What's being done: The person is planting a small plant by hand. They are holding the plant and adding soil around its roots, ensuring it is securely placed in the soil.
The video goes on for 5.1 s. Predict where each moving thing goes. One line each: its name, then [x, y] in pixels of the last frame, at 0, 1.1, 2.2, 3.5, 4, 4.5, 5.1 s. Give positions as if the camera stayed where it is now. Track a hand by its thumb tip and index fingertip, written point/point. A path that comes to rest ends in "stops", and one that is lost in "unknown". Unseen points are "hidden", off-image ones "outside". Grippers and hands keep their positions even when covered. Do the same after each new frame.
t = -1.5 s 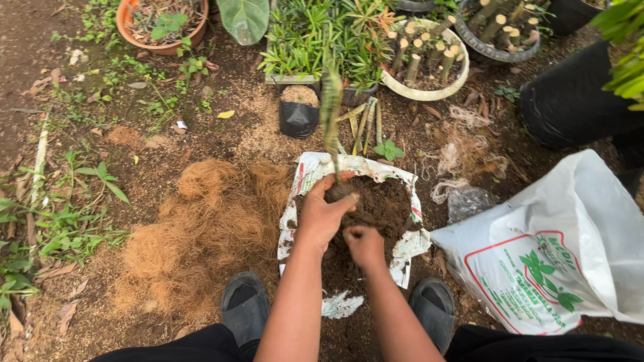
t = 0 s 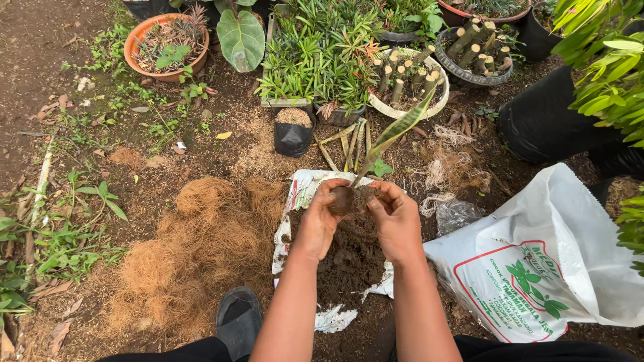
snake plant with soil root ball: [347, 193] [351, 189] [356, 201] [351, 214] [319, 208] [328, 197] [342, 206]
left hand: [332, 192]/[345, 187] [344, 198]/[347, 186] [353, 205]/[353, 198] [354, 225]/[355, 213] [325, 211]/[332, 202] [318, 180]/[336, 186] [333, 189]/[348, 188]
right hand: [369, 201]/[367, 190] [371, 198]/[370, 191] [366, 214]/[364, 208] [374, 228]/[370, 218] [385, 213]/[381, 206] [363, 194]/[355, 185] [353, 211]/[348, 184]

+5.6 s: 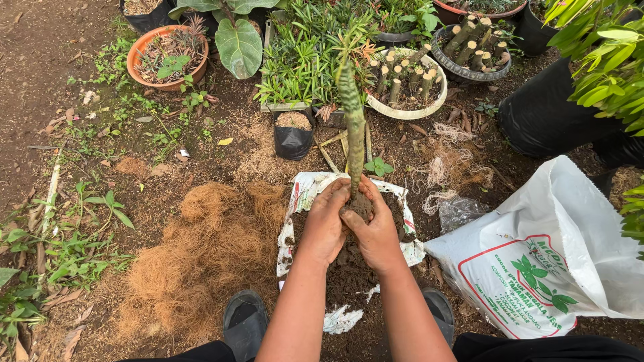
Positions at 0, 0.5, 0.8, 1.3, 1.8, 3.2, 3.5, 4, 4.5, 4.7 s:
snake plant with soil root ball: [356, 198] [350, 204] [350, 207] [339, 204] [352, 212] [356, 203] [353, 205] [367, 208] [365, 204] [364, 209]
left hand: [346, 187]/[355, 187] [333, 188]/[350, 187] [335, 194]/[344, 187] [329, 190]/[331, 177] [326, 187]/[319, 180] [334, 196]/[349, 192] [340, 192]/[338, 179] [324, 191]/[341, 183] [337, 189]/[343, 173] [354, 193]/[356, 184]
right hand: [342, 211]/[357, 175] [352, 222]/[353, 178] [348, 214]/[339, 181] [355, 203]/[346, 171] [360, 196]/[343, 195] [369, 193]/[354, 196] [358, 205]/[353, 189] [370, 206]/[372, 197] [383, 188]/[364, 186] [375, 191]/[361, 191]

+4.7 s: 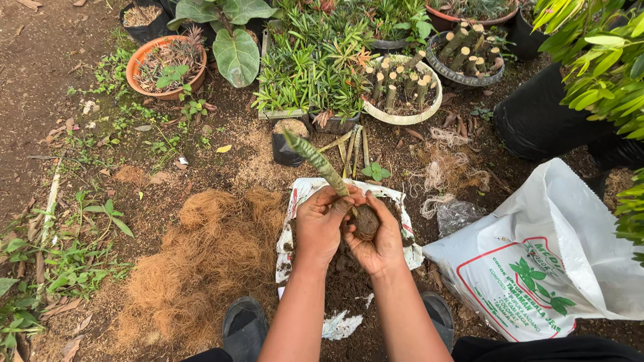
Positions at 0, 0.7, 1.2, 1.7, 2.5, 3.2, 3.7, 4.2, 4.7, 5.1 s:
snake plant with soil root ball: [361, 214] [361, 217] [339, 204] [328, 215] [326, 202] [347, 197] [347, 200] [348, 202] [345, 204] [339, 207]
left hand: [351, 198]/[353, 189] [348, 201]/[352, 196] [341, 197]/[342, 192] [338, 214]/[340, 210] [340, 205]/[328, 191] [341, 196]/[350, 189] [343, 199]/[348, 197] [339, 201]/[345, 199] [337, 197]/[343, 196] [324, 194]/[335, 192]
right hand: [372, 196]/[358, 196] [369, 201]/[353, 198] [370, 192]/[347, 189] [350, 264]/[349, 247] [366, 218]/[359, 217] [352, 202]/[356, 193] [350, 207]/[356, 204] [354, 208]/[355, 206] [354, 207]/[357, 183] [348, 204]/[337, 191]

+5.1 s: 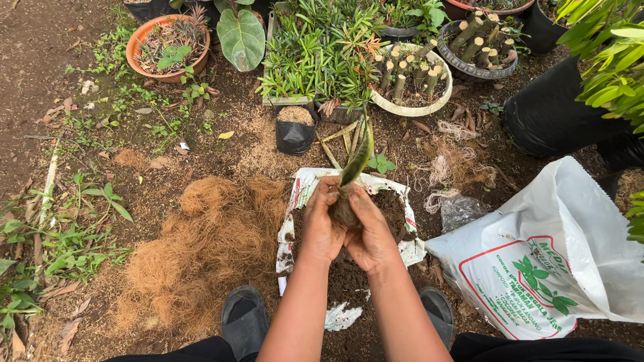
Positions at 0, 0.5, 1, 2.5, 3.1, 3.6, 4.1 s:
snake plant with soil root ball: [343, 199] [350, 198] [352, 196] [321, 214] [333, 204] [341, 192] [354, 191]
left hand: [328, 185]/[340, 184] [343, 190]/[345, 177] [343, 186]/[349, 181] [316, 198]/[332, 207] [320, 194]/[332, 188] [342, 197]/[339, 179] [349, 192]/[350, 182]
right hand: [353, 196]/[342, 182] [364, 194]/[348, 187] [349, 200]/[348, 181] [369, 228]/[369, 229] [369, 250]/[378, 245] [384, 192]/[382, 184] [359, 200]/[360, 196]

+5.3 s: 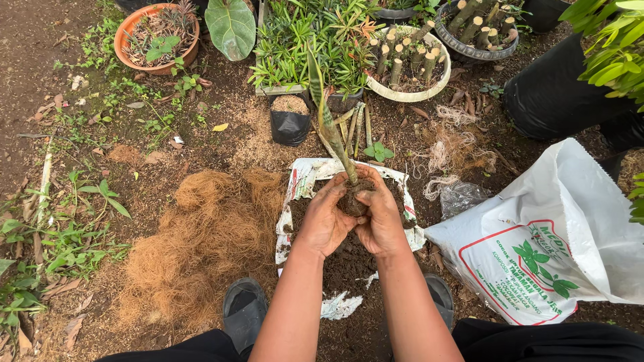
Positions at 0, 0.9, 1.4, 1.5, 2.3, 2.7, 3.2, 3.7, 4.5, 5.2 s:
snake plant with soil root ball: [354, 190] [351, 192] [351, 186] [350, 197] [339, 204] [342, 204] [355, 210] [330, 191] [336, 194] [333, 187]
left hand: [339, 182]/[353, 173] [342, 175]/[357, 174] [334, 171]/[360, 175] [334, 170]/[358, 177] [333, 183]/[346, 196] [330, 184]/[324, 175] [323, 183]/[332, 180] [349, 202]/[344, 181] [352, 207]/[346, 189] [346, 202]/[337, 178]
right hand: [358, 191]/[354, 167] [368, 178]/[349, 166] [344, 209]/[353, 172] [344, 217]/[350, 174] [351, 184]/[328, 180] [353, 185]/[334, 178] [366, 183]/[353, 193] [377, 177]/[363, 179] [339, 243]/[335, 226] [347, 219]/[353, 214]

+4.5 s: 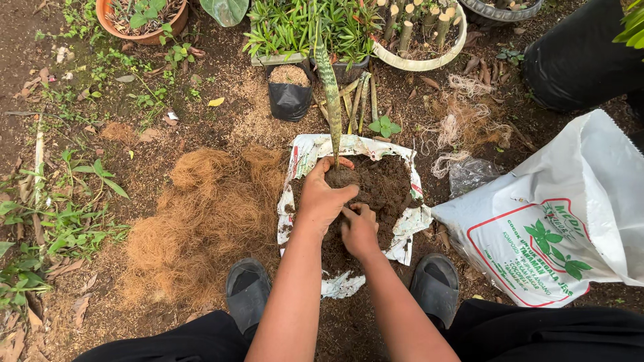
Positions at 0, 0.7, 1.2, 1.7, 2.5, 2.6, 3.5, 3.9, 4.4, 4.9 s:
snake plant with soil root ball: [339, 173] [336, 166] [338, 157] [349, 160] [343, 158] [340, 162] [344, 171] [349, 166] [342, 165] [336, 183]
left hand: [356, 187]/[350, 167] [350, 182]/[340, 155] [346, 174]/[336, 144] [343, 155]/[348, 149] [329, 156]/[338, 142] [329, 159]/[333, 151] [336, 158]/[344, 152] [320, 155]/[349, 151] [328, 153]/[342, 148] [332, 160]/[346, 169]
right hand: [343, 222]/[339, 205] [351, 198]/[357, 193] [370, 161]/[371, 145] [359, 167]/[358, 157] [346, 169]/[348, 148] [343, 171]/[346, 154] [352, 162]/[343, 147] [352, 172]/[348, 148] [341, 187]/[343, 150] [350, 173]/[341, 169]

